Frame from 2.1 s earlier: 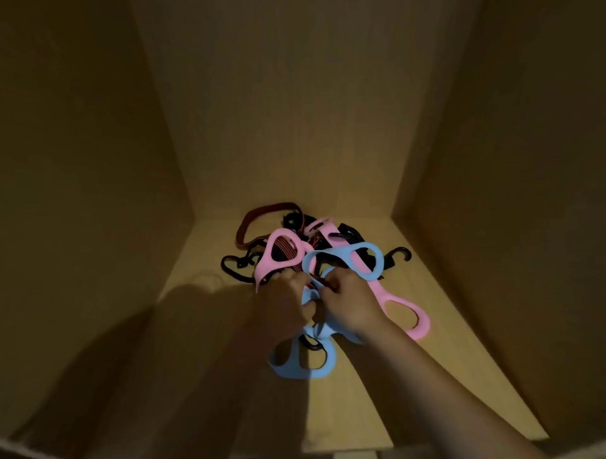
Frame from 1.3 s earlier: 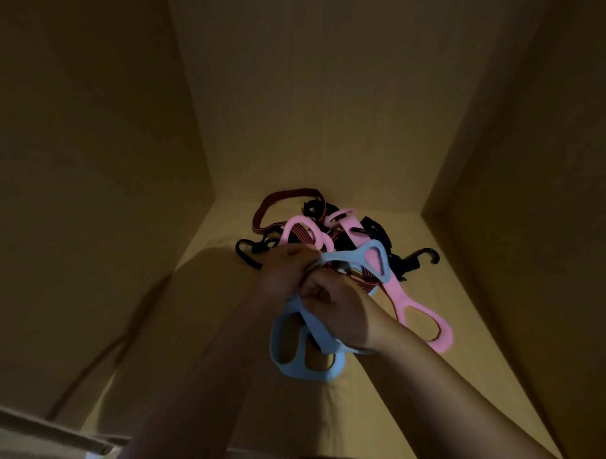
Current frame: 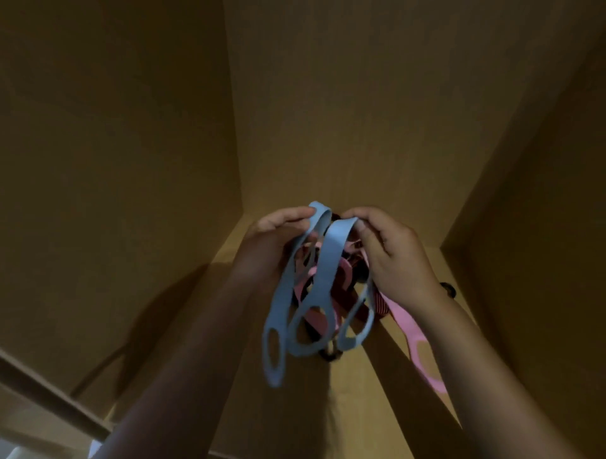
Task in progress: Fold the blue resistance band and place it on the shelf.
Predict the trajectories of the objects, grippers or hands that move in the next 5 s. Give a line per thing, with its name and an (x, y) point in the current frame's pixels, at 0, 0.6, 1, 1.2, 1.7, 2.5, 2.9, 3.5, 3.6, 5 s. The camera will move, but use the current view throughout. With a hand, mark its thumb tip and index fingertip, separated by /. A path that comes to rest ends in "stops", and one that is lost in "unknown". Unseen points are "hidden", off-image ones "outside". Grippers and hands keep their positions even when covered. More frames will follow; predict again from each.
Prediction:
blue resistance band: (322, 279) (345, 259) (334, 259) (344, 254) (342, 248) (320, 259) (313, 277) (313, 289) (314, 290) (307, 263)
left hand: (308, 221)/(317, 212) (349, 177)/(366, 180) (361, 187)/(369, 189) (361, 186)/(372, 196) (361, 181)/(356, 193) (335, 186)/(356, 247) (346, 203)/(355, 212) (355, 235)/(352, 228) (354, 231)/(356, 227) (353, 178)/(354, 201)
right hand: (355, 218)/(336, 216) (368, 182)/(352, 163) (371, 183)/(361, 161) (375, 177)/(367, 163) (374, 196)/(361, 189) (372, 203)/(358, 194) (348, 239)/(332, 225) (366, 217)/(371, 223) (365, 216)/(369, 222) (362, 180)/(356, 183)

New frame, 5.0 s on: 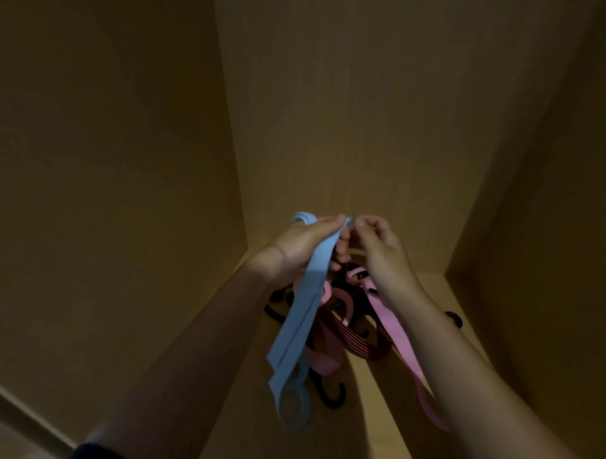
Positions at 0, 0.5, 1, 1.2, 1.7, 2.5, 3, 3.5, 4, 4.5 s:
blue resistance band: (305, 298) (336, 207) (341, 227) (337, 261) (292, 289) (288, 285) (273, 297) (206, 341) (199, 364) (204, 384)
left hand: (345, 215)/(346, 238) (347, 112)/(355, 133) (300, 143)/(316, 159) (296, 197)/(329, 216) (291, 233)/(322, 261) (308, 266)/(303, 253) (291, 260)/(297, 264) (239, 252)/(243, 275) (230, 288)/(228, 306) (236, 308)/(228, 309)
right hand: (355, 216)/(348, 220) (309, 206)/(310, 186) (316, 214)/(325, 192) (308, 214)/(313, 189) (283, 235)/(286, 220) (294, 228)/(289, 211) (279, 230)/(272, 218) (235, 293)/(227, 312) (219, 345)/(209, 354) (220, 352)/(225, 369)

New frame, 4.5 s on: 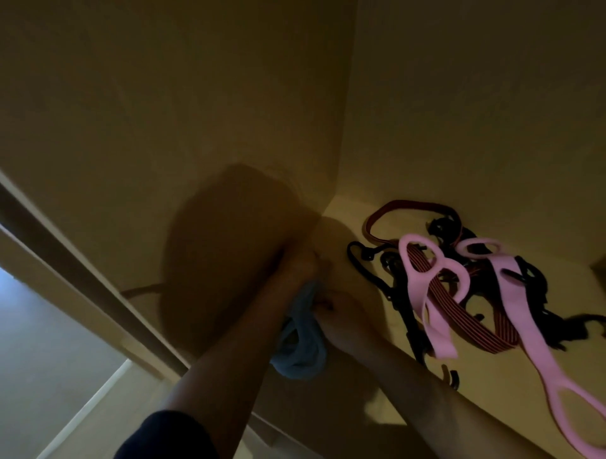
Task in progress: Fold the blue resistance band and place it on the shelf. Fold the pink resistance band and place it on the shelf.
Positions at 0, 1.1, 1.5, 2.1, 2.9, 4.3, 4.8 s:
blue resistance band: (301, 336) (309, 321) stops
pink resistance band: (507, 303) (467, 294) (454, 296) (480, 306) (453, 317) (487, 327) (496, 336)
left hand: (325, 258)/(313, 256) (457, 284)/(463, 284) (488, 292)/(489, 289) (493, 272)/(500, 276) (491, 300)/(490, 289) unknown
right hand: (310, 302)/(317, 321) (528, 318)/(515, 317) (502, 285)/(518, 289) (554, 303)/(568, 321) (580, 297)/(572, 299) (551, 308)/(537, 296) (566, 303)/(560, 291)

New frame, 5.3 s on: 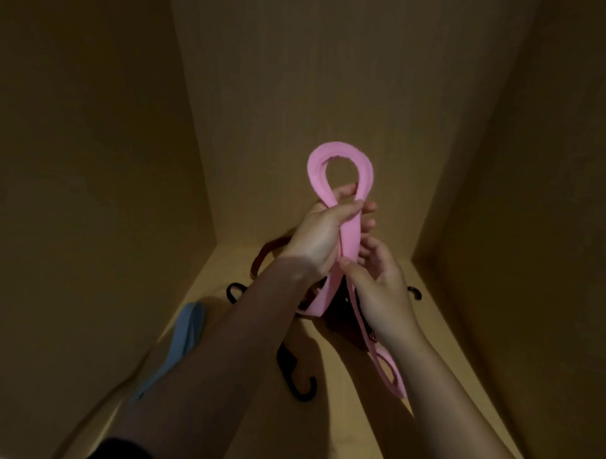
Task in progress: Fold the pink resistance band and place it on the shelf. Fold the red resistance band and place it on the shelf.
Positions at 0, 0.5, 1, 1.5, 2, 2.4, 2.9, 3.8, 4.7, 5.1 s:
pink resistance band: (348, 246) (384, 162) (364, 188) (346, 260) (378, 282) (457, 335) (494, 415) (467, 360) stops
red striped resistance band: (270, 248) (270, 248) (270, 248) (270, 248) (270, 248) (270, 248) (270, 248) (319, 297) (330, 301) (344, 251)
left hand: (359, 196)/(364, 188) (393, 74)/(401, 60) (319, 129)/(325, 123) (302, 231)/(319, 270) (352, 278)/(356, 258) (450, 358)/(444, 343) (456, 405)/(452, 393) (312, 326)/(315, 307) (333, 294)/(330, 290) (335, 217)/(342, 229)
right hand: (343, 251)/(347, 225) (333, 179)/(342, 158) (347, 202)/(351, 180) (331, 226)/(325, 198) (373, 235)/(352, 209) (445, 259)/(445, 241) (475, 337)/(474, 338) (323, 332)/(317, 304) (341, 316)/(343, 316) (347, 261)/(339, 273)

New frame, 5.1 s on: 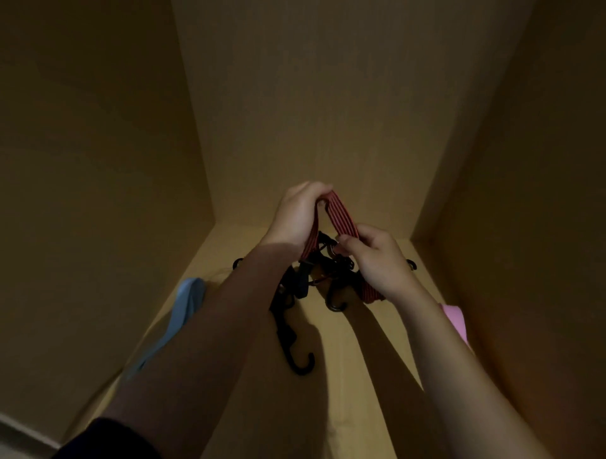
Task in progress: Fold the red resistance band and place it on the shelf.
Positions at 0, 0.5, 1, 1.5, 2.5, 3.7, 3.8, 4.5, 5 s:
red striped resistance band: (336, 216) (330, 183) (330, 207) (311, 231) (334, 212) (331, 254) (329, 257) (342, 261) (349, 206)
left hand: (328, 185)/(335, 196) (340, 106)/(352, 120) (319, 205)/(330, 209) (324, 230)/(328, 239) (348, 213)/(343, 234) (329, 254)/(334, 269) (333, 266)/(336, 269) (342, 286)/(353, 283) (357, 224)/(362, 215)
right hand: (340, 231)/(332, 242) (323, 203)/(306, 201) (324, 184)/(317, 187) (320, 216)/(300, 223) (343, 175)/(328, 179) (323, 260)/(310, 258) (328, 259)/(313, 259) (320, 239)/(305, 254) (336, 228)/(340, 183)

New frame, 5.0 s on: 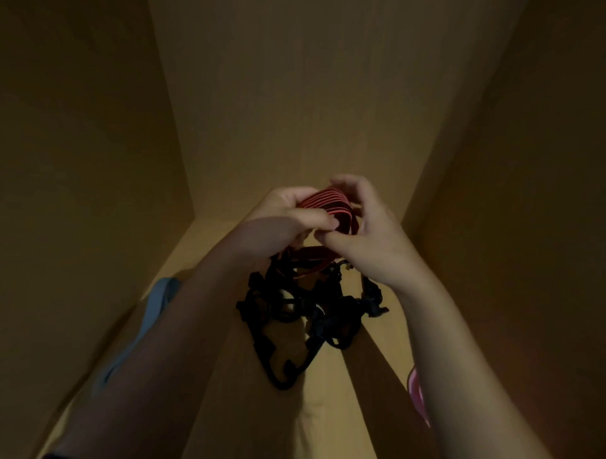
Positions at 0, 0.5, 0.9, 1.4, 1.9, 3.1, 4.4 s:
red striped resistance band: (327, 210) (327, 182) (322, 198) (313, 213) (296, 195) (297, 187) (286, 194)
left hand: (338, 226)/(343, 216) (286, 207)/(294, 199) (317, 218)/(319, 214) (312, 205)/(318, 205) (272, 180)/(265, 180) (268, 180)/(274, 173) (247, 182)/(246, 162)
right hand: (316, 229)/(321, 181) (346, 184)/(339, 180) (315, 195)/(311, 171) (308, 218)/(304, 230) (331, 245)/(315, 236) (341, 247)/(334, 243) (371, 232)/(356, 222)

